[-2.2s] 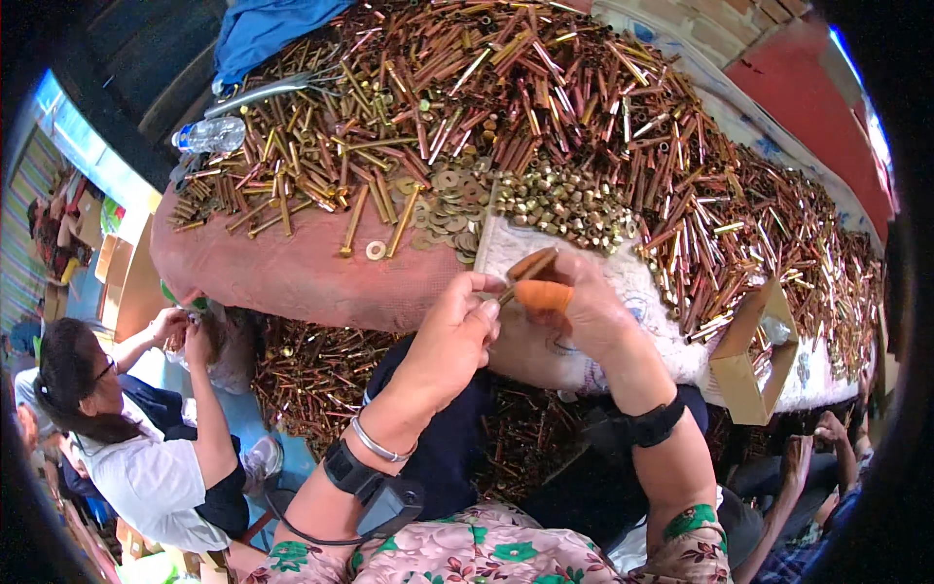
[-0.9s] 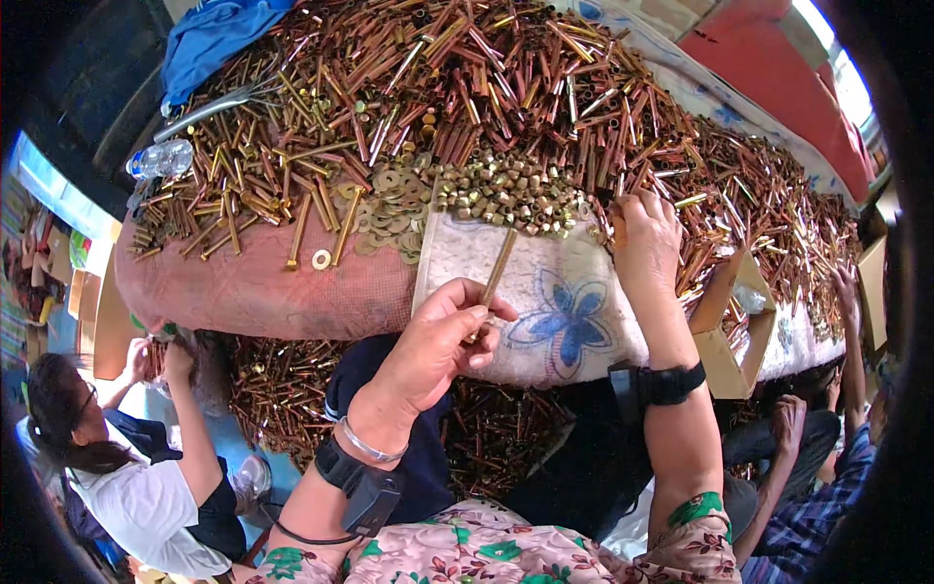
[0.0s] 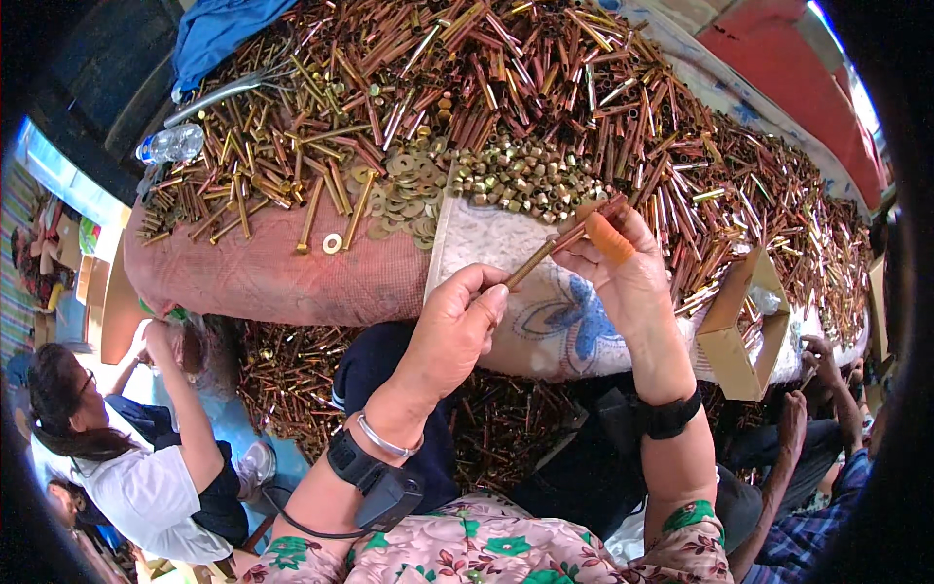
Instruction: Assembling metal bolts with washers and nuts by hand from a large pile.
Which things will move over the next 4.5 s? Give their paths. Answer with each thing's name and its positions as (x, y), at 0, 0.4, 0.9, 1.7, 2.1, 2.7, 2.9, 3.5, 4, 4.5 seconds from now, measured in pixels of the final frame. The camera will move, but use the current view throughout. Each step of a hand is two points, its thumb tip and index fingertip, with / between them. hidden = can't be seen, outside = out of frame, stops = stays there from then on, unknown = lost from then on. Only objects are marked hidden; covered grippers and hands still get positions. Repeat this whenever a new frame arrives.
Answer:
long brass bolt: (525, 269) (523, 276) (508, 282) (505, 269) (512, 271) (515, 273) (514, 274) (512, 276) (514, 286) (513, 292)
copper-colored metal sleeve: (581, 226) (579, 233) (533, 264) (512, 260) (519, 263) (521, 268) (519, 269) (518, 272) (520, 282) (517, 289)
small brass nut: hidden hidden hidden (551, 231) (553, 238) (556, 240) (551, 237) (545, 245) (549, 259) (549, 265)
left hand: (504, 290)/(514, 289) (508, 293)/(518, 292) (508, 285)/(511, 294) (499, 286)/(504, 287) (501, 288)/(504, 290) (502, 291)/(505, 293) (500, 291)/(505, 294) (497, 294)/(499, 296) (498, 298)/(503, 304) (495, 300)/(497, 313)
right hand: (603, 220)/(593, 207) (598, 223)/(590, 212) (528, 277)/(528, 273) (565, 229)/(557, 212) (561, 240)/(552, 224) (570, 238)/(561, 217) (569, 233)/(556, 217) (554, 241)/(548, 232) (552, 262)/(548, 249) (551, 275)/(550, 258)

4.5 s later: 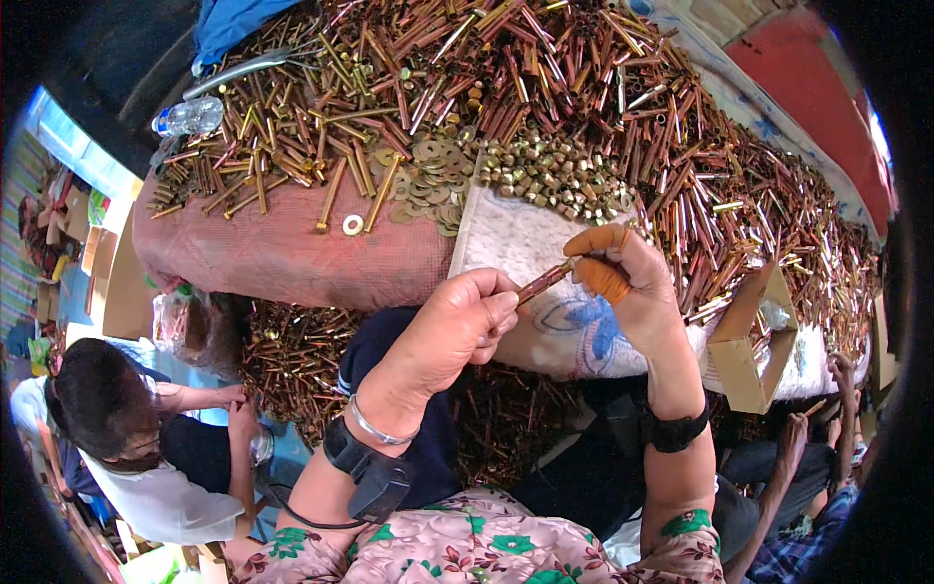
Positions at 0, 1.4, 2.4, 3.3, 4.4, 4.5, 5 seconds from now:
long brass bolt: (537, 286) (506, 357) (499, 502) (454, 475) hidden hidden hidden
copper-colored metal sleeve: (541, 283) (513, 353) (507, 500) (461, 473) hidden hidden hidden
small brass nut: (574, 261) (550, 338) (547, 476) (494, 468) hidden hidden hidden
left hand: (518, 293)/(519, 306) (480, 367)/(483, 367) (481, 509)/(483, 508) (436, 481)/(445, 483) (322, 357)/(318, 343) (296, 302)/(287, 286) (310, 144)/(264, 154)
right hand: (575, 272)/(575, 255) (553, 344)/(558, 324) (552, 470)/(565, 463) (493, 460)/(497, 452) (569, 289)/(561, 277) (579, 268)/(573, 255) (562, 279)/(562, 268)

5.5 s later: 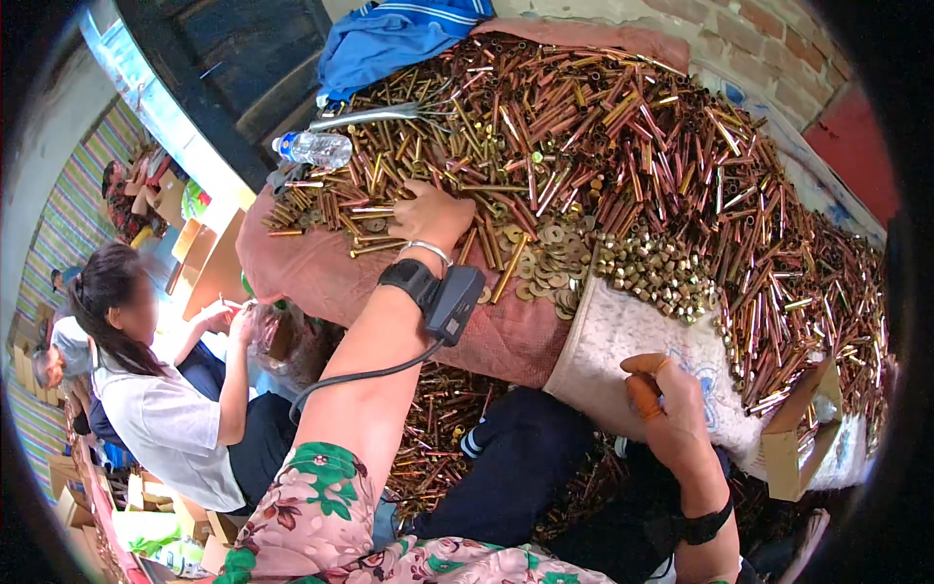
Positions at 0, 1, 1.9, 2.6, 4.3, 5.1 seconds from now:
long brass bolt: hidden hidden hidden hidden (648, 354) (605, 343)
copper-colored metal sleeve: hidden hidden hidden hidden (692, 318) (622, 278)
left hand: (467, 205)/(402, 187) (506, 247)/(474, 213) (546, 274)/(531, 259) (521, 269)/(513, 261) (629, 373)/(635, 371) (591, 372)/(598, 368)
right hand: (634, 383)/(635, 371) (629, 383)/(632, 371) (642, 373)/(640, 362) (718, 255)/(732, 257) (710, 306)/(707, 298) (615, 288)/(621, 293)

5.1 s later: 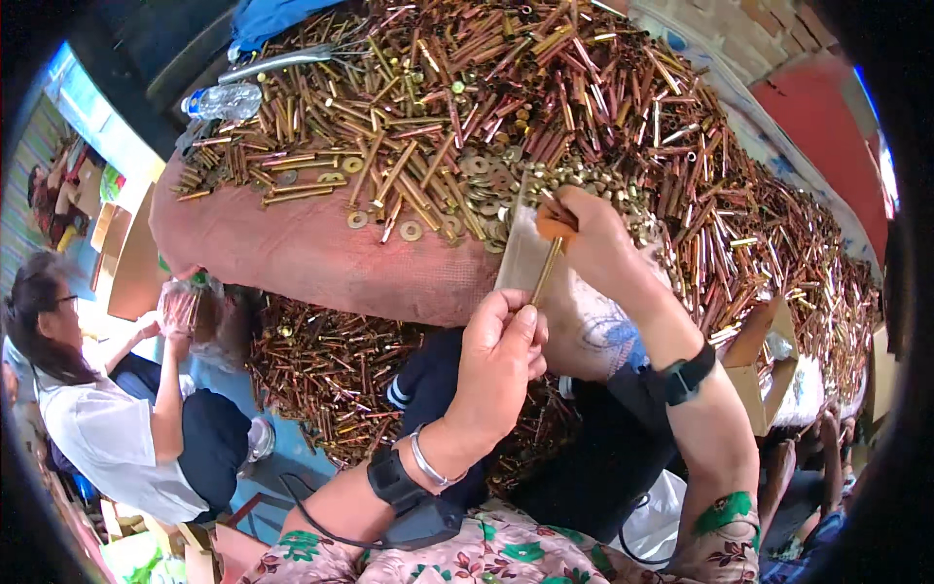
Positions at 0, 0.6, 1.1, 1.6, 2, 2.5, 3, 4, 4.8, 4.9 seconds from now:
long brass bolt: (544, 276) (494, 262) (501, 263) (504, 255) (530, 268) (535, 275) (543, 280) (559, 280) stops
copper-colored metal sleeve: (556, 209) (559, 215) (563, 221) (573, 214) (582, 208) (583, 207) (588, 216) (560, 277) (560, 279) (567, 281)
flat brass washer: hidden hidden hidden (497, 287) (510, 300) (517, 303) (521, 306) hidden hidden hidden
left hand: (531, 308)/(539, 304) (489, 296)/(499, 290) (492, 292)/(495, 291) (493, 290)/(497, 278) (511, 302)/(513, 290) (517, 310)/(522, 299) (521, 312)/(524, 301) (545, 298)/(555, 303) (545, 300)/(554, 307) (549, 304)/(554, 310)
right hand: (549, 219)/(556, 224) (508, 218)/(503, 203) (528, 233)/(529, 230) (518, 291)/(522, 273) (606, 189)/(584, 178) (601, 190)/(582, 185) (608, 197)/(593, 191) (619, 244)/(617, 237) (605, 247)/(594, 238) (607, 245)/(595, 238)

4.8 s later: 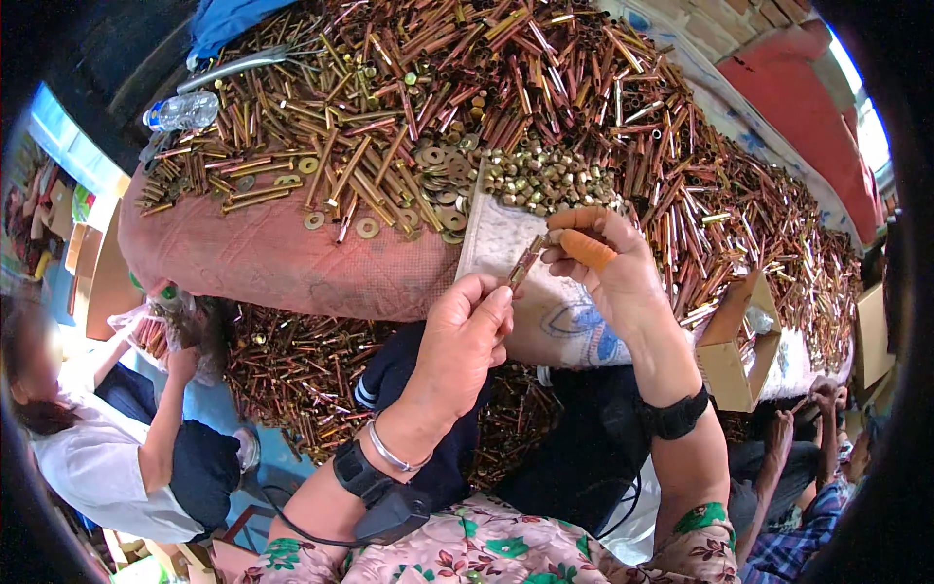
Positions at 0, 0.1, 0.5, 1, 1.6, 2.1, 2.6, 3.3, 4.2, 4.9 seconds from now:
long brass bolt: (521, 269) (527, 271) (533, 279) (533, 286) (531, 302) (495, 316) (406, 311) hidden hidden hidden
copper-colored metal sleeve: (522, 266) (530, 268) (537, 274) (536, 283) (535, 299) (501, 312) (410, 308) hidden hidden hidden
small brass nut: (553, 237) (555, 234) (562, 245) (564, 258) (561, 281) (498, 283) (436, 286) hidden hidden hidden
flat brass washer: (366, 228) (366, 228) (366, 228) (366, 228) (366, 228) (366, 228) (366, 228) (366, 228) (384, 249) (401, 231)
left hand: (508, 289)/(518, 295) (512, 292)/(519, 299) (517, 300)/(521, 307) (517, 304)/(518, 311) (507, 317)/(507, 319) (477, 328)/(478, 327) (386, 337)/(389, 331) (351, 309)/(351, 291) (379, 246)/(384, 251) (401, 234)/(413, 238)
right hand: (568, 229)/(557, 221) (570, 227)/(558, 221) (566, 244)/(561, 233) (566, 254)/(564, 247) (556, 259)/(563, 275) (525, 285)/(530, 288) (469, 245)/(475, 249) (431, 237)/(452, 226) (485, 290)/(488, 277) (475, 310)/(478, 285)

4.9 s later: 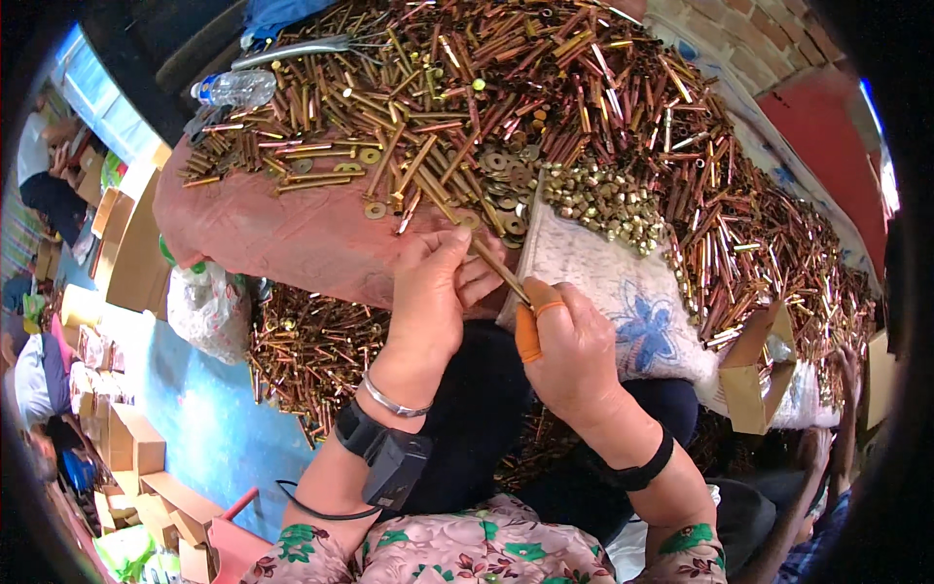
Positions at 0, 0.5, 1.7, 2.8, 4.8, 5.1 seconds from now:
long brass bolt: (498, 267) (539, 241) (612, 278) hidden (609, 306) (607, 308)
left hand: (469, 233)/(477, 239) (548, 275)/(563, 272) (607, 308)/(611, 307) (614, 316)/(615, 313) (600, 319)/(597, 325) (599, 322)/(596, 328)
right hand: (533, 312)/(539, 288) (563, 309)/(575, 291) (693, 275)/(701, 272) (639, 282)/(633, 280) (654, 284)/(642, 273) (652, 284)/(641, 277)

